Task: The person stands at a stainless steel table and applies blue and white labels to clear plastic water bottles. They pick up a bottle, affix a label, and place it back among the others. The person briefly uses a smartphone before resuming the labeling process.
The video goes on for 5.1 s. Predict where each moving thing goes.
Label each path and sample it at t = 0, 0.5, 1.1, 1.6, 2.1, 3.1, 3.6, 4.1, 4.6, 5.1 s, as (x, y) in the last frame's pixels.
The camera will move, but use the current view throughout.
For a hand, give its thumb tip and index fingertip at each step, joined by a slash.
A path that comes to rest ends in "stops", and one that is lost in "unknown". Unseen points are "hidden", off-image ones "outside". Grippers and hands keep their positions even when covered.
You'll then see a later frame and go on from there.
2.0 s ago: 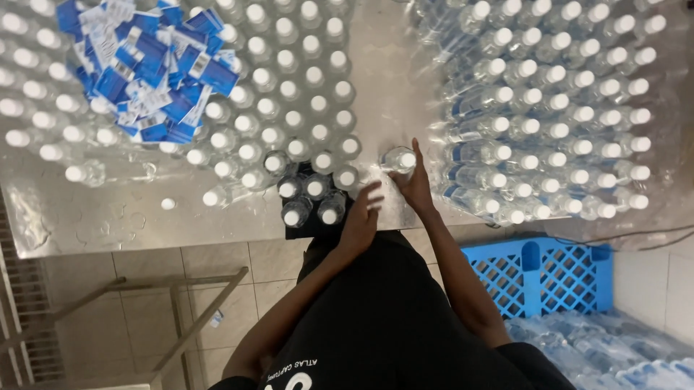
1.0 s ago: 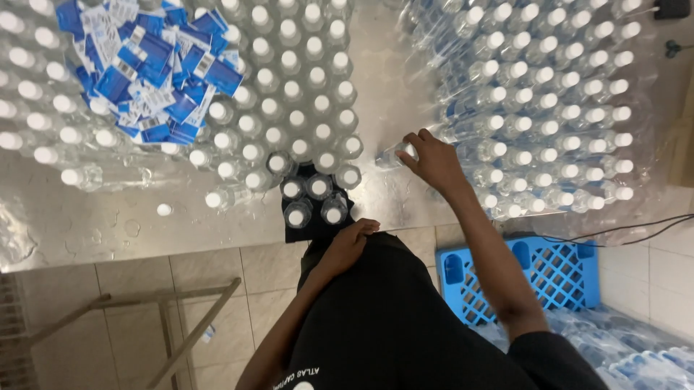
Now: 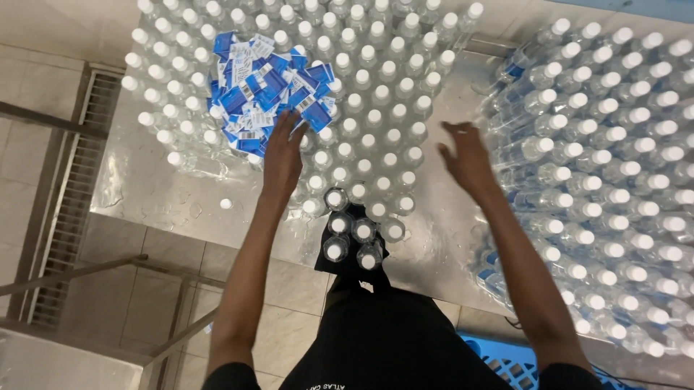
clear water bottle with white cap: (415, 133) (430, 141) (437, 242) (449, 253) (449, 253) (452, 247) (442, 241) stops
blue and white label sleeve: hidden (307, 105) (389, 187) (433, 258) (459, 244) (447, 246) hidden hidden hidden hidden
left hand: (293, 140)/(306, 123) (314, 122)/(321, 114) (385, 176)/(382, 174) (438, 246)/(429, 238) (441, 228)/(460, 217) (425, 249)/(442, 229) (412, 275)/(417, 250) (392, 292)/(398, 273) (387, 294)/(395, 278) (389, 293)/(397, 279)
right hand: (440, 145)/(443, 123) (433, 140)/(439, 131) (438, 245)/(445, 236) (447, 254)/(447, 254) (454, 267)/(457, 265) (438, 255)/(470, 225) (426, 252)/(457, 224) (414, 246)/(444, 221) (410, 248)/(446, 222) (406, 243)/(452, 224)

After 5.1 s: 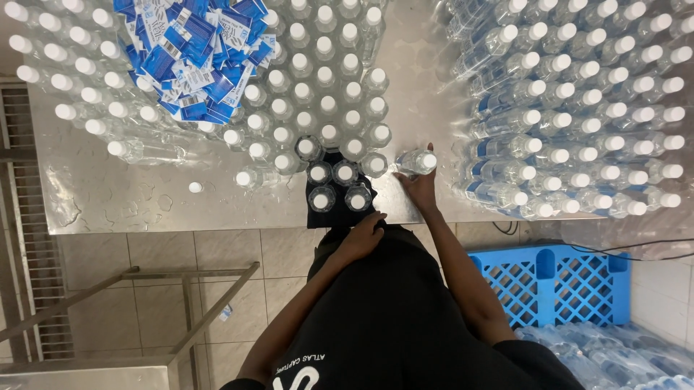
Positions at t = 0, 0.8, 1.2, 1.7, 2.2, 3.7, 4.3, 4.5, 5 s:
clear water bottle with white cap: (416, 161) (481, 84) (482, 44) hidden hidden (487, 73) stops
clear water bottle with white cap: outside outside outside outside (428, 102) (428, 142) stops
blue and white label sleeve: hidden hidden hidden hidden hidden (255, 66) (427, 163) (430, 176) (455, 189)
left hand: (382, 227)/(386, 212) (379, 185)/(388, 167) (308, 149)/(315, 133) (269, 137)/(276, 129) (209, 46)/(194, 23) (246, 84)/(229, 76) (435, 164)/(430, 147) (445, 175)/(444, 168) (462, 182)/(445, 178)
right hand: (387, 175)/(427, 142) (485, 84)/(497, 67) (469, 56)/(489, 28) outside (435, 93)/(448, 81) (431, 145)/(444, 132) (438, 175)/(448, 135) (448, 188)/(444, 154) (462, 187)/(463, 180)

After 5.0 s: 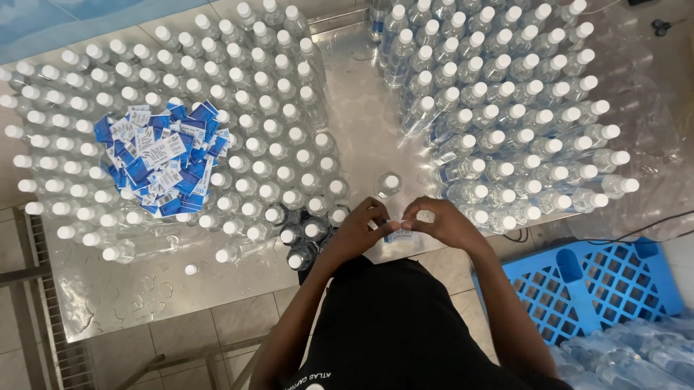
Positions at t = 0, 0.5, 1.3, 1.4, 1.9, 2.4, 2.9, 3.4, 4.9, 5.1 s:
clear water bottle with white cap: (389, 184) (389, 184) (388, 185) (388, 184) (389, 185) (387, 185) (421, 145) stops
blue and white label sleeve: (398, 231) (394, 179) hidden hidden hidden hidden hidden hidden hidden hidden
black smartphone: hidden hidden hidden hidden hidden hidden hidden hidden (450, 350) (469, 348)
left hand: (399, 224)/(389, 222) (392, 185)/(384, 176) (379, 206)/(368, 178) (376, 219)/(372, 193) (367, 263)/(368, 248) (405, 285)/(411, 284) (403, 285)/(408, 283) (401, 288)/(406, 286) (421, 295)/(422, 296) (440, 297)/(450, 319)
right hand: (405, 227)/(404, 220) (397, 195)/(402, 191) (385, 196)/(398, 156) (383, 196)/(397, 158) (375, 202)/(391, 164) (378, 193)/(391, 165) (417, 141)/(423, 131) (410, 243)/(412, 242) (478, 374)/(462, 382) (490, 389)/outside

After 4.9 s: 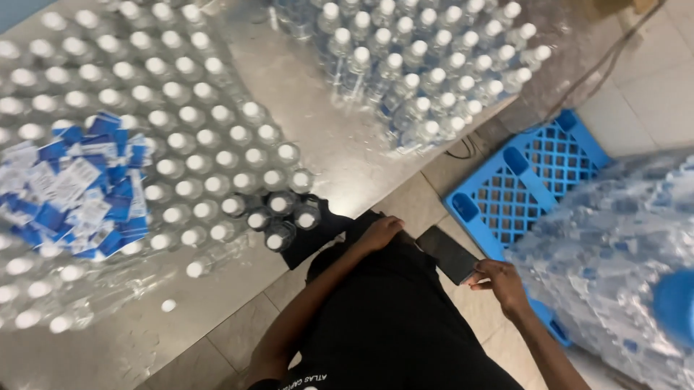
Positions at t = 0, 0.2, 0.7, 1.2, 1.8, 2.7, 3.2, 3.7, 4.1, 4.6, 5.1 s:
black smartphone: (447, 255) (462, 241) (430, 225) (427, 217) (455, 239) hidden hidden hidden (245, 296) (255, 287) (235, 294)
left hand: (403, 223)/(404, 225) (421, 212)/(437, 231) (398, 198)/(447, 200) (395, 191)/(436, 191) (444, 254)/(484, 216) (403, 347)/(414, 302) unknown
right hand: (477, 263)/(467, 276) (493, 267)/(479, 275) (447, 266)/(434, 256) (439, 238)/(430, 226) (490, 244)/(459, 247) (348, 217)/(329, 212) outside outside (282, 283)/(250, 277) (278, 266)/(240, 279) (257, 318)/(246, 273)

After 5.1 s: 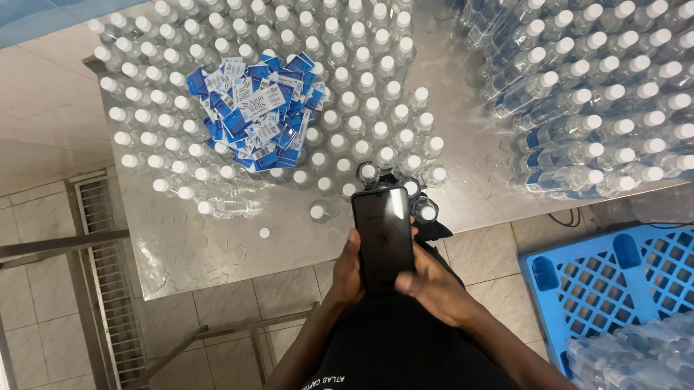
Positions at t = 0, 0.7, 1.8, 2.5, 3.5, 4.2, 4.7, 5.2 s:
black smartphone: (384, 241) (385, 239) (379, 226) (377, 231) (391, 243) (386, 244) (381, 242) (379, 240)
left hand: (353, 229)/(403, 214) (349, 226)/(399, 219) (345, 215)/(382, 203) (340, 216)/(401, 209) (368, 247)/(392, 223) (357, 235)/(387, 218) (349, 230)/(385, 213) (347, 224)/(387, 210)
right hand: (401, 269)/(385, 229) (394, 262)/(396, 220) (371, 280)/(414, 200) (426, 237)/(440, 205) (374, 222)/(386, 193) (399, 224)/(400, 181) (403, 244)/(402, 205) (402, 243)/(403, 204)

